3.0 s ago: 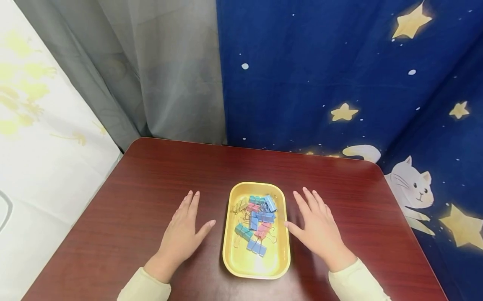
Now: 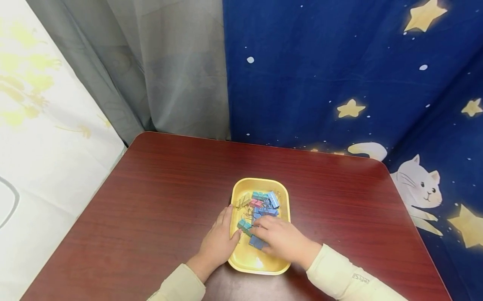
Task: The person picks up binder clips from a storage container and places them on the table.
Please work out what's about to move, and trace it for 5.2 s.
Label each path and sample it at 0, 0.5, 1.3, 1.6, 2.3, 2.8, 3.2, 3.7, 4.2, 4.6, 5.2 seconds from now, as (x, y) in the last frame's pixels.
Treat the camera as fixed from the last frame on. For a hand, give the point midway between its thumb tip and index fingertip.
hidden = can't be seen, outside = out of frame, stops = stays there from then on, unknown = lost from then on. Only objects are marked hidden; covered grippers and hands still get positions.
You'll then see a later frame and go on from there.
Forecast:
blue binder clip: (257, 242) hidden hidden hidden (258, 250) (257, 248) (259, 238) (268, 218) (285, 201) (298, 196) (302, 198)
right hand: (252, 240) (251, 244) (247, 245) (247, 245) (250, 246) (249, 246) (250, 236) (260, 216) (279, 200) (291, 195) (298, 198)

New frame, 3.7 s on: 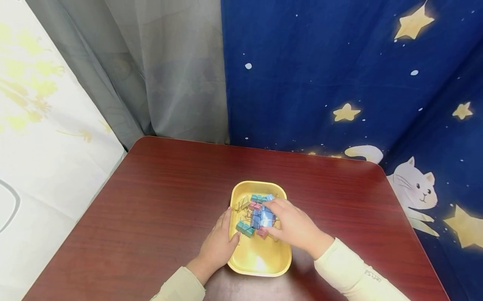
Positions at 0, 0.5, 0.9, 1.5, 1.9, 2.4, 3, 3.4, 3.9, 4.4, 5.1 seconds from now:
blue binder clip: (266, 218) (283, 202) (296, 198) (300, 200) (299, 202) (297, 205) (293, 209) (292, 210) (291, 210) (291, 211) (295, 213)
right hand: (258, 217) (277, 201) (289, 197) (296, 199) (295, 202) (294, 206) (288, 215) (287, 216) (288, 216) (288, 215) (293, 199)

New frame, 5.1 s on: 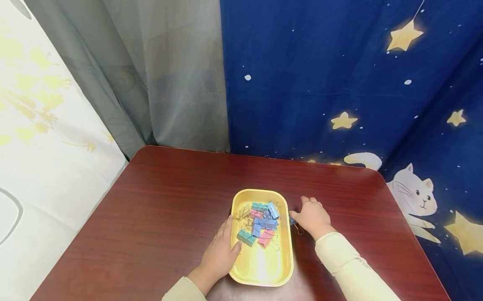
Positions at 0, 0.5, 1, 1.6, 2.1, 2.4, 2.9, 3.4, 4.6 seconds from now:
right hand: (293, 205) (294, 195) (286, 195) (275, 205) (269, 213) (267, 218) (264, 226) (262, 232) (259, 239)

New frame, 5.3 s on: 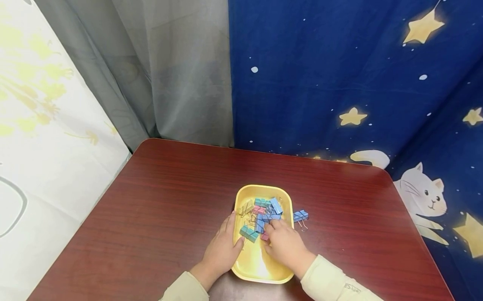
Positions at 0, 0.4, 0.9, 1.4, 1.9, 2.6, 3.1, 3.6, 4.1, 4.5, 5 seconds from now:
pink binder clip: (265, 237) (264, 237) (265, 237) (264, 238) (265, 238) (264, 239) (265, 237) (266, 231) (267, 229) (271, 222) (279, 214)
right hand: (262, 237) (262, 238) (261, 238) (260, 236) (260, 238) (260, 240) (260, 238) (263, 233) (264, 231) (267, 225) (276, 216)

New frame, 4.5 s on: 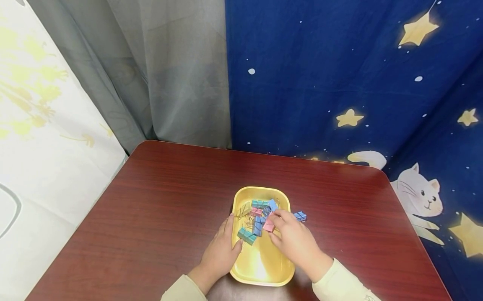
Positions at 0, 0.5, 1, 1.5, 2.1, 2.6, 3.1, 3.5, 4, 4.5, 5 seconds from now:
pink binder clip: (269, 224) (277, 216) (289, 208) (297, 205) (306, 205) (312, 207) (314, 209) (314, 211) (314, 214) stops
right hand: (266, 227) (274, 218) (284, 212) (294, 208) (304, 207) (311, 209) (312, 211) (312, 213) (312, 216) stops

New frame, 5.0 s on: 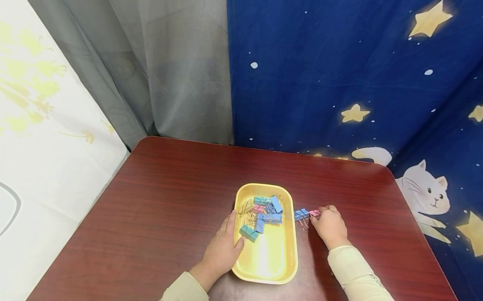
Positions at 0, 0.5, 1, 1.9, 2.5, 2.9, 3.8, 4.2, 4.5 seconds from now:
right hand: (313, 215) (313, 216) (314, 211) (305, 197) (291, 202) (284, 204) (269, 211) stops

